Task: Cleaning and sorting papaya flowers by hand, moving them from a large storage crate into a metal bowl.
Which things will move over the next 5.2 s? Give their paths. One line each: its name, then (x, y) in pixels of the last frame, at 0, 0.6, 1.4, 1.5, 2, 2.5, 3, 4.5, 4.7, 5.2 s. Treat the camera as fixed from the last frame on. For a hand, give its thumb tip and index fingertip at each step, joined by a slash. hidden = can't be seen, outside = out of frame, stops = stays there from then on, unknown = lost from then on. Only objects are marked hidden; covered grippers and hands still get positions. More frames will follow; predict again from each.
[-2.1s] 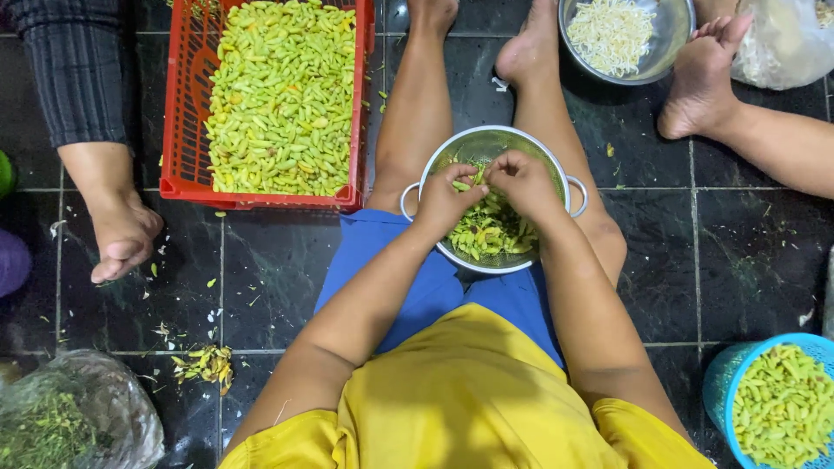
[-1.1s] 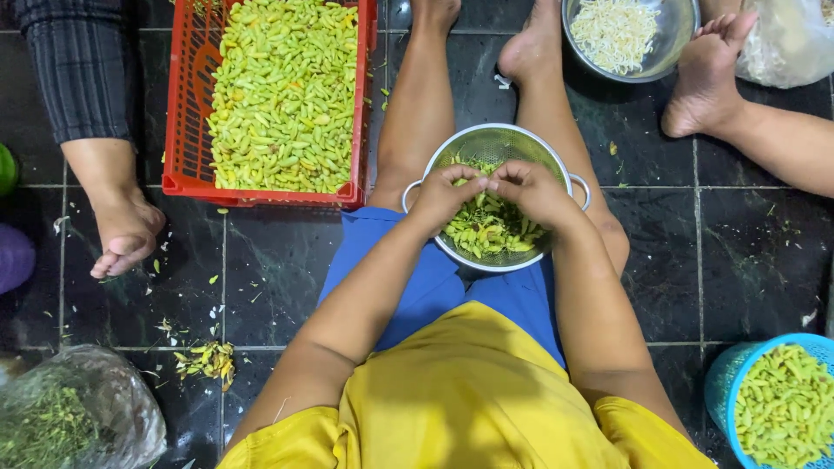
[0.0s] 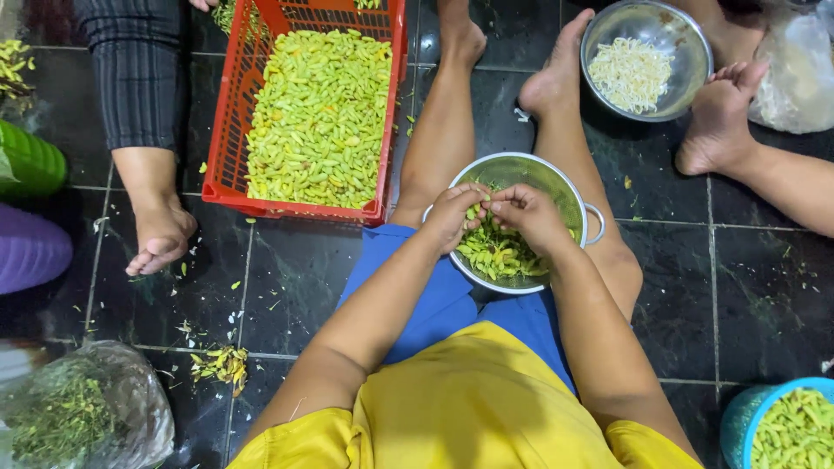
handful of small green buds: (476, 208) (490, 198) hidden hidden hidden hidden hidden hidden hidden hidden
handful of small green buds: hidden hidden hidden hidden (482, 187) (468, 187) (480, 197) (501, 202) stops
left hand: (482, 194)/(488, 192) (496, 204)/(494, 199) (376, 123)/(346, 100) (390, 129)/(368, 107) (491, 189)/(486, 181) (482, 182)/(484, 175) (498, 203)/(490, 198) (502, 207)/(501, 202) (505, 211)/(505, 207) (508, 210)/(507, 205)
right hand: (492, 207)/(494, 199) (507, 204)/(505, 195) (507, 195)/(507, 188) (493, 198)/(493, 193) (489, 195)/(486, 190) (496, 201)/(501, 209) (497, 208)/(496, 205) (518, 204)/(516, 200) (515, 210)/(513, 205) (520, 200)/(520, 197)

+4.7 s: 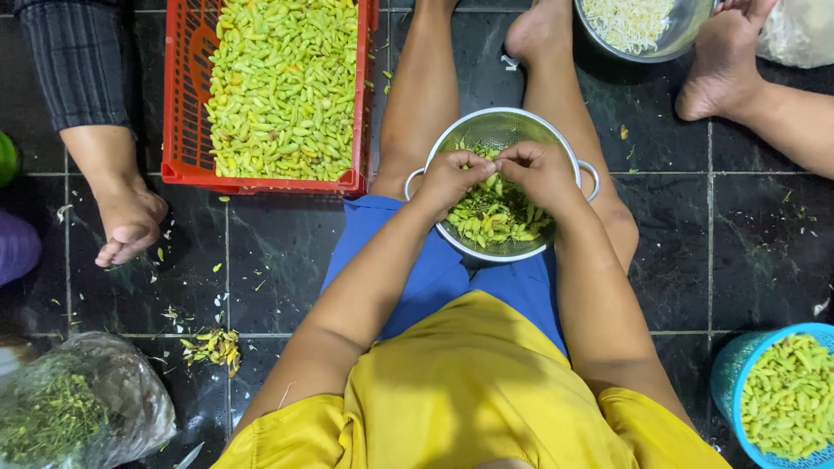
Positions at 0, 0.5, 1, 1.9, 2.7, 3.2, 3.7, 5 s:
handful of small green buds: (487, 162) (486, 162) (482, 164) (480, 160) (473, 165) (464, 159) (461, 160) (453, 158)
left hand: (490, 169)/(490, 164) (494, 168)/(493, 162) (480, 163)/(487, 162) (494, 172)/(485, 157) (472, 154)/(475, 151) (479, 168)/(476, 154) (481, 163)/(476, 153) (449, 137)/(453, 131)
right hand: (501, 167)/(499, 162) (506, 155)/(507, 152) (511, 164)/(510, 161) (497, 164)/(497, 163) (488, 168)/(484, 169) (499, 167)/(499, 159) (494, 160)/(494, 160) (466, 184)/(474, 181)

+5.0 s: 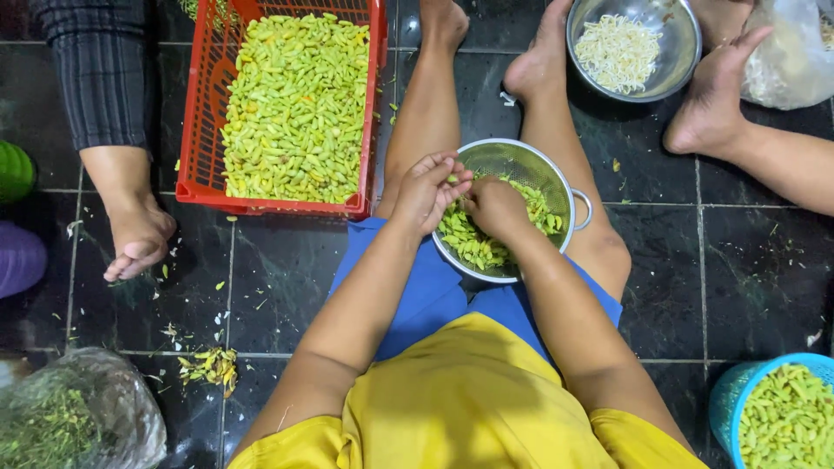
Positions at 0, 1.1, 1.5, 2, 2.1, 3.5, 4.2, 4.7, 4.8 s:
handful of small green buds: (452, 179) (457, 181) (475, 185) (460, 186) (459, 183) hidden hidden hidden hidden
left hand: (449, 159)/(452, 154) (470, 175)/(468, 171) (483, 189)/(481, 189) (461, 167)/(470, 166) (462, 163)/(467, 165) (163, 275)/(156, 267) (499, 165)/(493, 152) (501, 188)/(503, 185) (500, 186)/(504, 184)
right hand: (464, 204)/(472, 201) (486, 200)/(489, 198) (491, 191)/(493, 192) (480, 221)/(479, 221) (492, 201)/(489, 194) (489, 185)/(486, 178) (480, 211)/(483, 208) (513, 194)/(514, 186) (514, 190)/(516, 182)

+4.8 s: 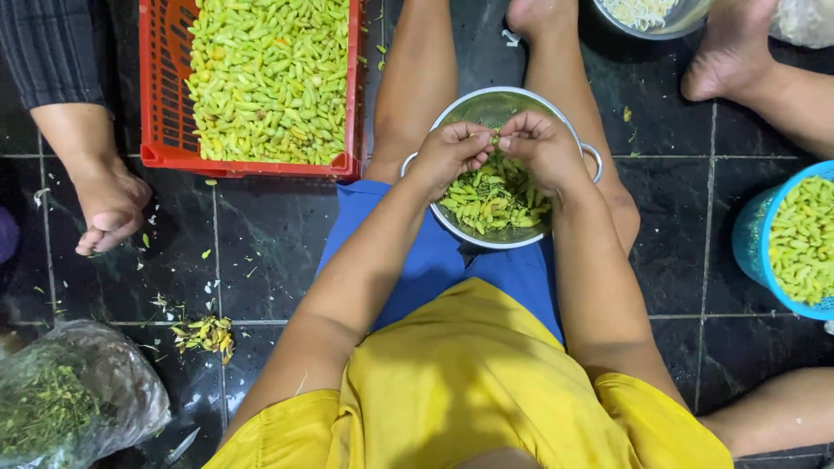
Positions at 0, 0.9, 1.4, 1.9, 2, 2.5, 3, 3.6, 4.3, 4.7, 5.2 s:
handful of small green buds: (491, 138) (478, 151) (476, 134) (483, 148) (485, 150) (483, 160) (484, 155) (475, 145) (475, 141) (487, 149) (485, 148)
left hand: (485, 136)/(490, 134) (494, 159)/(485, 143) (481, 137)/(484, 128) (499, 156)/(493, 144) (503, 158)/(495, 147) (493, 165)/(490, 160) (500, 160)/(495, 152) (470, 112)/(484, 133) (490, 144)/(487, 140) (488, 147)/(489, 141) (497, 154)/(494, 146)
right hand: (501, 141)/(503, 132) (506, 163)/(509, 163) (499, 166)/(498, 164) (512, 144)/(511, 141) (505, 147)/(502, 146) (494, 167)/(491, 159) (513, 152)/(506, 157) (506, 146)/(502, 136) (513, 154)/(515, 144) (504, 150)/(502, 147) (507, 145)/(506, 147)

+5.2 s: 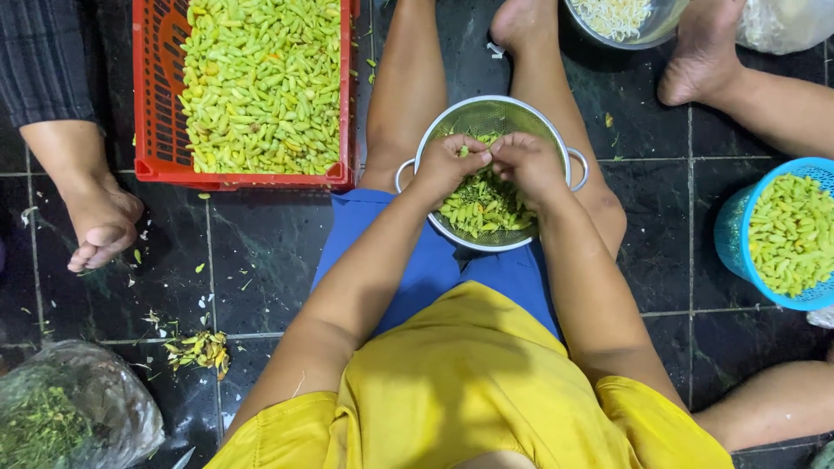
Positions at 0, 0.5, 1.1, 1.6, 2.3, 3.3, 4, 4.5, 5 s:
handful of small green buds: (474, 151) (459, 158) (466, 145) (465, 142) (456, 147) (448, 139) (474, 130) (471, 138) (472, 147)
left hand: (486, 157)/(483, 148) (465, 135)/(473, 127) (481, 143)/(478, 138) (482, 147)/(469, 134) (458, 130)/(467, 122) (450, 117)/(452, 115) (488, 139)/(481, 116) (476, 140)/(479, 125) (495, 157)/(485, 141)
right hand: (496, 148)/(495, 150) (486, 169)/(491, 164) (497, 150)/(504, 156) (497, 131)/(496, 133) (487, 160)/(496, 153) (498, 149)/(506, 147) (494, 139)/(494, 139) (497, 159)/(505, 151) (498, 144)/(497, 140)

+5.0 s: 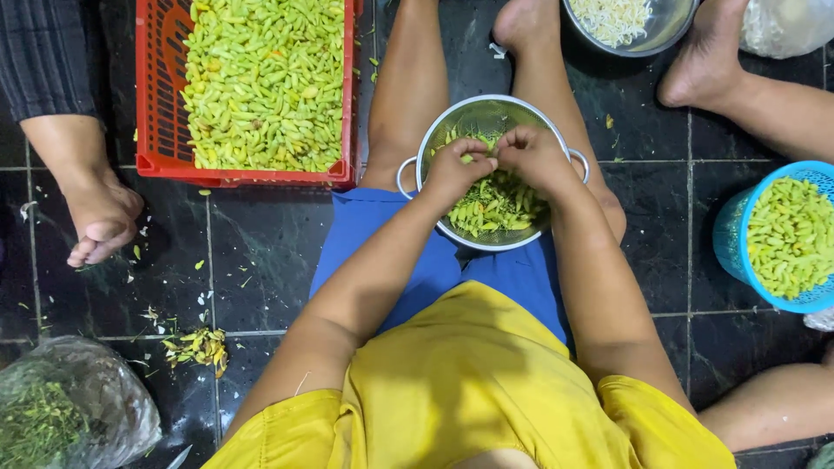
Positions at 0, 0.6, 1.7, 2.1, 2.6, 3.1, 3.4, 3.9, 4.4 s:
left hand: (497, 167)/(487, 151) (496, 165)/(490, 155) (482, 146)/(480, 146) (467, 143)/(472, 134) (493, 161)/(484, 149) (483, 158)/(485, 150) (489, 162)/(488, 154) (483, 149)/(482, 142) (338, 99)/(312, 76)
right hand: (500, 154)/(499, 150) (500, 148)/(497, 151) (493, 160)/(491, 158) (500, 166)/(495, 160) (499, 149)/(497, 151) (513, 142)/(512, 142) (510, 144)/(510, 141) (501, 154)/(499, 149) (461, 200)/(459, 191)

